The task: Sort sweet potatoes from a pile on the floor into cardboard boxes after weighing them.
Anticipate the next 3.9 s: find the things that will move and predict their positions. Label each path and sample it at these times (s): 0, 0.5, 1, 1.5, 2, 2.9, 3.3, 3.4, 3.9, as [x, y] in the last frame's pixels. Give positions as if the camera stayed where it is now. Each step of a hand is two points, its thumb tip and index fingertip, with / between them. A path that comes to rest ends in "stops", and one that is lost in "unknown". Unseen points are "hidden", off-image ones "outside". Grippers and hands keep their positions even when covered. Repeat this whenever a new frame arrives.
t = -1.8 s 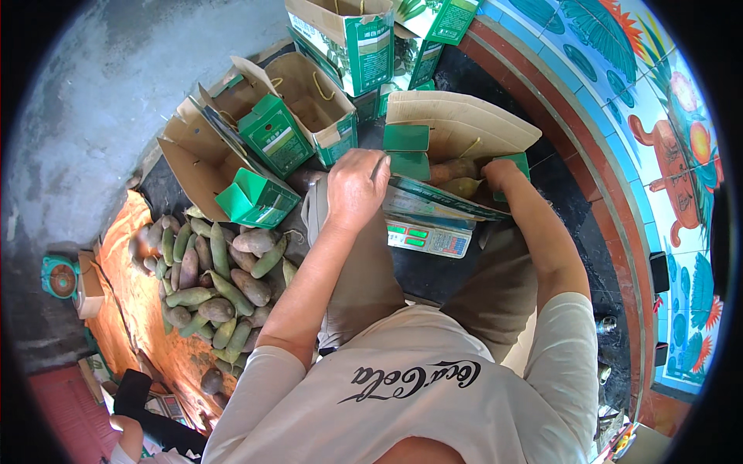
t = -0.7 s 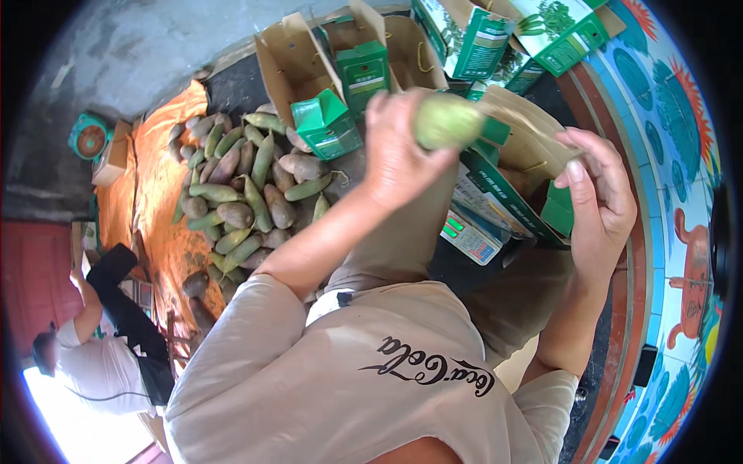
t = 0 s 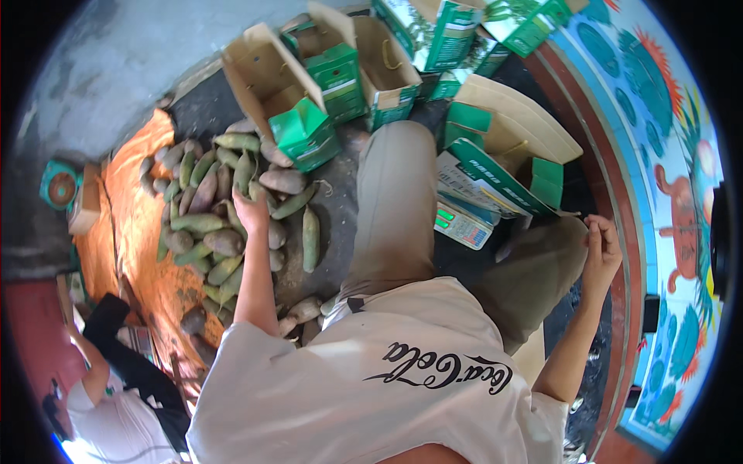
green cardboard box with green flaps: [506, 157] [506, 157] [506, 144] [524, 177] [565, 319] [534, 343] [534, 343] [534, 343] hidden
green cardboard box with yellow handles: [430, 29] [430, 29] [430, 29] [430, 29] [430, 29] [430, 29] [430, 29] [430, 29] [429, 9]
left hand: [263, 190]/[236, 184] [429, 143]/[435, 122] [484, 176]/[495, 159] [488, 187]/[493, 186] [540, 324]/[539, 320] [480, 139]/[481, 130] [457, 102]/[453, 93] [451, 102]/[445, 96] [439, 84]/[434, 78]
right hand: [596, 224]/[591, 218] [574, 180]/[573, 180] [525, 112]/[522, 109] [540, 150]/[539, 148] [586, 330]/[588, 332] [595, 293]/[600, 286] [572, 190]/[572, 183] [560, 170]/[561, 164] [475, 48]/[478, 31]

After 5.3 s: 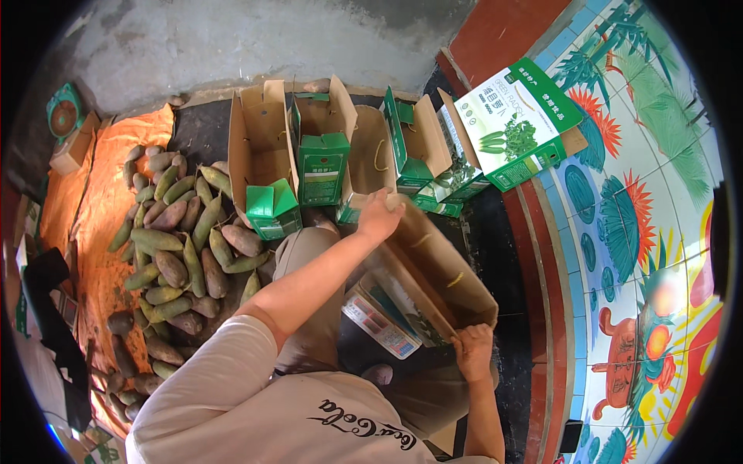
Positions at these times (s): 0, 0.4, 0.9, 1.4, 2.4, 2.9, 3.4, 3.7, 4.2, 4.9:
green cardboard box with yellow handles: [424, 276] [425, 280] [436, 289] [443, 289] [444, 293] [444, 293] [444, 293] [444, 293] [444, 293] [442, 287]
long green sweet potato: [251, 288] [251, 288] [251, 288] [251, 288] [251, 288] [251, 288] [251, 288] [248, 290] [253, 288] [285, 281]
left hand: [405, 205]/[390, 189] [400, 239]/[388, 211] [404, 255]/[396, 228] [424, 260]/[415, 232] [436, 241]/[437, 222] [267, 262]/[265, 257] [243, 329]/[231, 321] [247, 332]/[236, 326] [272, 325]/[256, 324] [282, 270]/[284, 284]
right hand: [458, 339]/[462, 336] [471, 343]/[475, 340] [490, 349]/[499, 343] [524, 371]/[510, 372] [515, 361]/[514, 372] [511, 372]/[508, 379] [518, 380]/[517, 388] [522, 380]/[520, 387] [526, 362]/[524, 368] [489, 313]/[489, 312]

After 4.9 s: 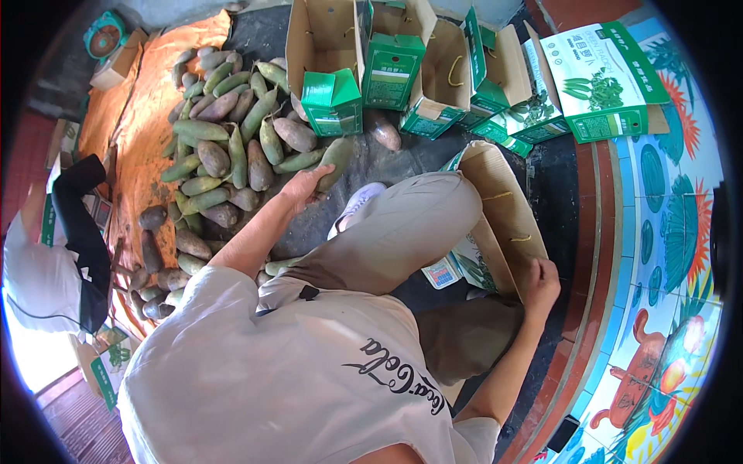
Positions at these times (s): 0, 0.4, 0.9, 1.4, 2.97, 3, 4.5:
long green sweet potato: [334, 162] [429, 121] [519, 196] [526, 219] hidden hidden hidden
left hand: [332, 163]/[332, 180] [417, 128]/[408, 137] [515, 198]/[492, 187] [511, 226]/[492, 204] [237, 187]/[233, 176] [227, 195]/[223, 183] [272, 208]/[266, 197]
right hand: [541, 262]/[541, 262] [487, 244]/[493, 240] [485, 240]/[489, 238] [483, 240]/[488, 236] [566, 274]/[556, 263] [580, 286]/[569, 273] [345, 238]/[356, 243]

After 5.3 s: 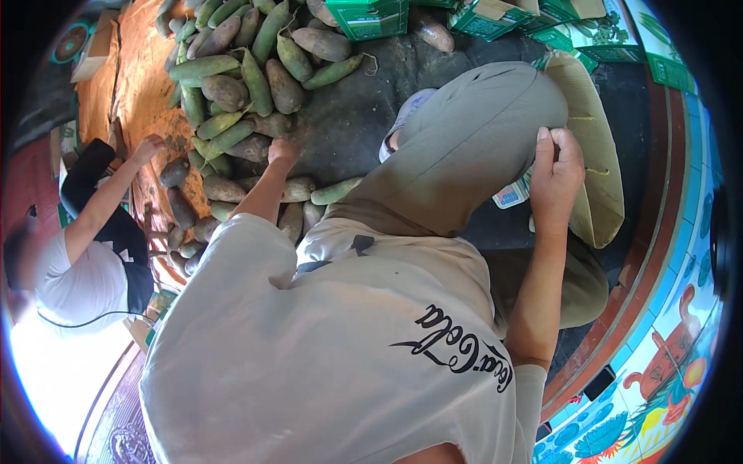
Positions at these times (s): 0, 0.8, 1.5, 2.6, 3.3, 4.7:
green cardboard box with yellow handles: [586, 145] [586, 145] [571, 141] [558, 137] stops
tapered green sweet potato: [257, 84] [252, 80] [290, 87] [598, 127] [569, 139] hidden
left hand: [301, 144]/[288, 137] [274, 109]/[249, 114] [296, 101]/[299, 104] [590, 97]/[569, 80] [576, 61]/[580, 48] [167, 129]/[175, 120]
right hand: [544, 133]/[548, 144] [592, 178]/[596, 176] [590, 203]/[600, 196] [559, 180]/[560, 175] [561, 179]/[558, 173] [558, 174]/[569, 174]

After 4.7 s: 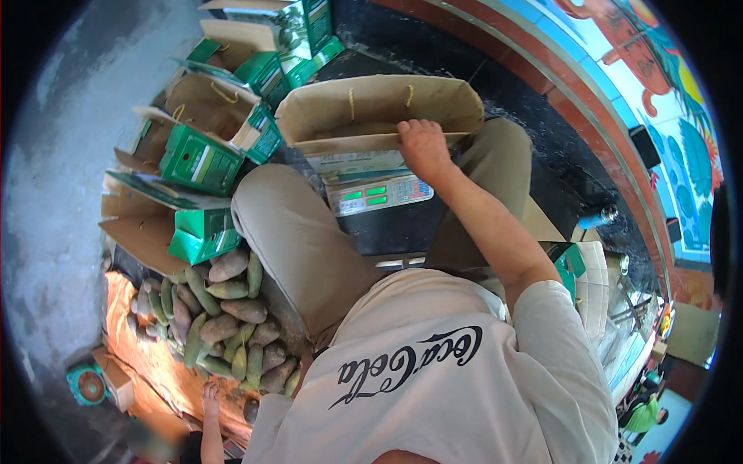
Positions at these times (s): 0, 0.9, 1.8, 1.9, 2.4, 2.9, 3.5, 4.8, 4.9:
green cardboard box with yellow handles: [377, 125] [369, 114] [367, 124] [370, 122] [379, 122] [377, 123] [379, 126] [385, 115] [388, 114]
olive green sweet potato: hidden hidden [180, 282] [161, 272] [308, 92] [370, 123] [378, 126] stops
left hand: [217, 390]/[217, 381] [234, 362]/[235, 358] [120, 295]/[128, 283] [93, 283]/[108, 279] [212, 72]/[233, 86] [354, 114]/[355, 123] [209, 241]/[211, 240] [327, 366]/[319, 360] [324, 364]/[318, 360]
right hand: [407, 144]/[409, 133] [395, 133]/[394, 127] [390, 137]/[389, 134] [392, 139]/[390, 136] [396, 143]/[395, 140] [398, 145]/[397, 144] [403, 143]/[402, 141] [416, 140]/[415, 128] [415, 140]/[417, 130]

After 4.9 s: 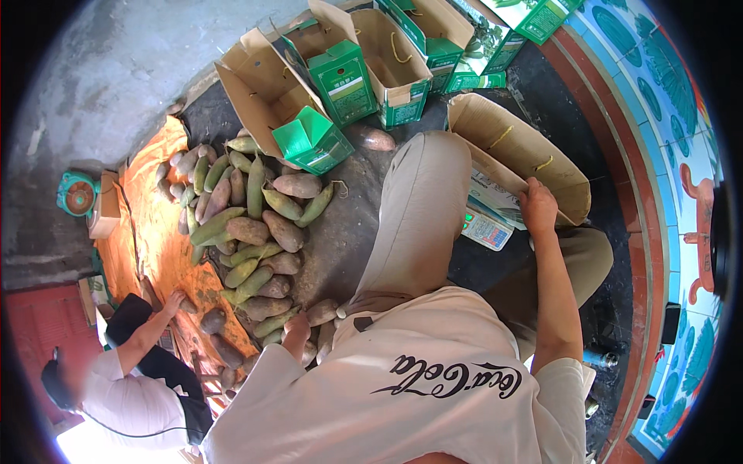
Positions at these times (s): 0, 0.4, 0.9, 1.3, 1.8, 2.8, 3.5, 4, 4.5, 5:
plump brown sweet potato: [320, 312] [296, 272] [359, 85] [481, 132] [518, 172] hidden hidden hidden hidden hidden
small green sweet potato: [252, 284] [252, 284] [252, 284] [252, 284] [252, 284] [252, 284] [252, 284] [256, 269] [254, 270] [272, 250]
left hand: [308, 324]/[304, 317] [297, 270]/[284, 264] [351, 90]/[329, 71] [502, 134]/[500, 106] [361, 131]/[356, 115] [283, 270]/[269, 261] [267, 272]/[263, 269] [256, 266]/[254, 266] [256, 267]/[253, 269] [273, 251]/[275, 248]
right hand: [524, 194]/[531, 188] [519, 193]/[525, 188] [515, 197]/[515, 194] [513, 195]/[513, 193] [515, 192]/[516, 191] [524, 194]/[532, 185] stops

